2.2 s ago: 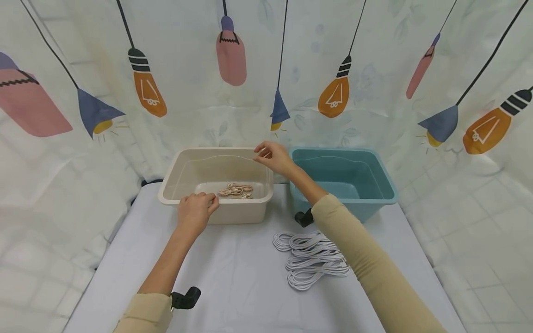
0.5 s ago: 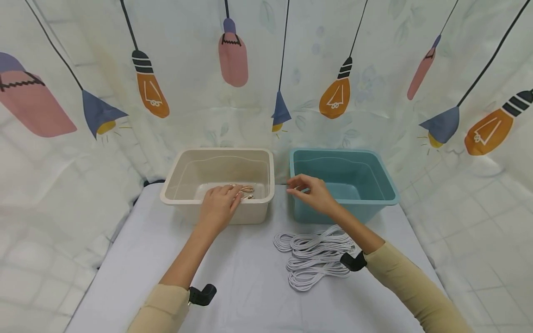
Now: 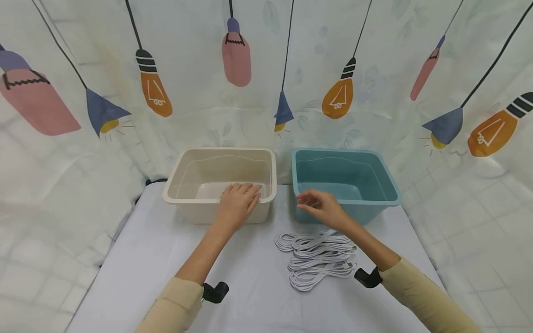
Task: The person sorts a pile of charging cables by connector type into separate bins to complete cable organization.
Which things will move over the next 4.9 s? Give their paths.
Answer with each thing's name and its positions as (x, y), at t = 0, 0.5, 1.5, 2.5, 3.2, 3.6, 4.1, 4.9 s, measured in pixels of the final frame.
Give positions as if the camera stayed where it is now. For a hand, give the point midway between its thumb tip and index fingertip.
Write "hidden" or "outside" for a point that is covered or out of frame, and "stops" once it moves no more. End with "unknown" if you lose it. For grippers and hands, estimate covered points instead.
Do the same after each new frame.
coiled white charging cable: (320, 241) (320, 241) (320, 241) (318, 241) (320, 240) (324, 239) (329, 237) (341, 227)
left hand: (251, 192) (270, 195) (300, 202) (303, 202) stops
right hand: (290, 205) (300, 220) (313, 239) (311, 244) (317, 244) (321, 244) (329, 243) (344, 233)

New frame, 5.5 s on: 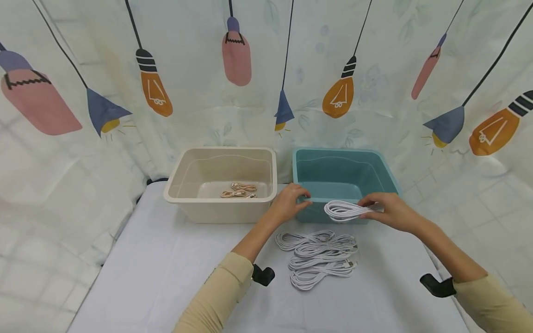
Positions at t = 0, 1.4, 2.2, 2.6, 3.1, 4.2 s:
coiled white charging cable: (350, 211) (344, 172) (345, 159) (346, 154) (337, 192) (337, 192)
right hand: (354, 215) (348, 176) (347, 163) (349, 158) (351, 156) (351, 168)

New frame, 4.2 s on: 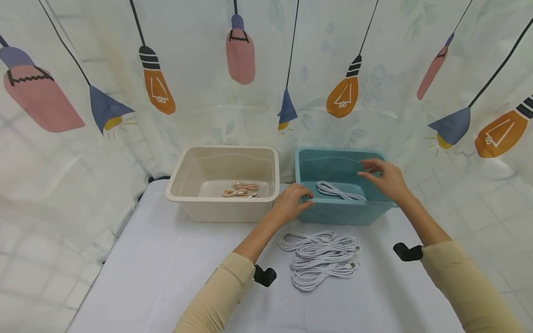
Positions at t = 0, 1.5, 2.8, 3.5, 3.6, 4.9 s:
right hand: (355, 168) (338, 212) (320, 248) (320, 251) (320, 251) (329, 247)

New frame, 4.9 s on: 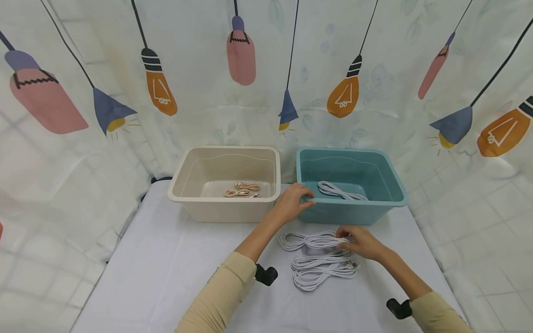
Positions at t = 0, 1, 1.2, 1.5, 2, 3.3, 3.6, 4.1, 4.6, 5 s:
coiled white charging cable: (331, 241) (337, 236) (338, 235) (342, 231) (346, 222) (356, 181) (356, 172) (355, 164) (354, 158) (333, 194)
right hand: (330, 247) (337, 240) (339, 238) (343, 235) (349, 227) (360, 184) (358, 175) (356, 167) (356, 160) (359, 154)

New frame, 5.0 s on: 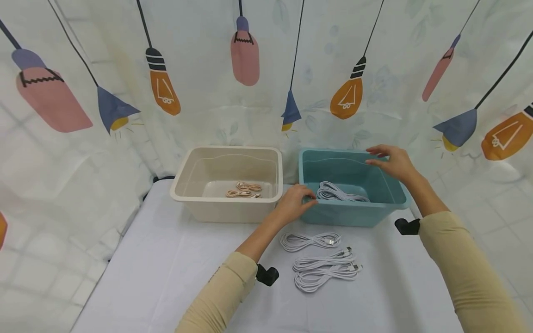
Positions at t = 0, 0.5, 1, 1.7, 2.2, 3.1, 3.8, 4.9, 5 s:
right hand: (362, 156) (362, 159) (361, 168) (354, 186) (345, 208) (325, 242) (319, 261) (323, 262) (324, 262)

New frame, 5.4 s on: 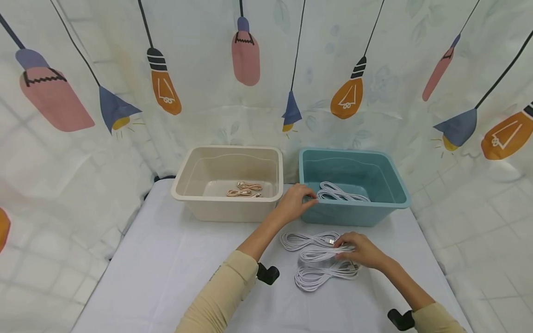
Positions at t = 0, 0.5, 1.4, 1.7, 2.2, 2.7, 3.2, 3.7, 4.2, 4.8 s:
coiled white charging cable: (329, 253) (333, 246) (341, 236) (344, 232) (348, 221) (351, 203) (355, 187) (355, 174) (357, 164) (357, 157)
right hand: (328, 257) (333, 251) (342, 241) (346, 237) (351, 226) (358, 207) (361, 190) (360, 176) (361, 167) (361, 160)

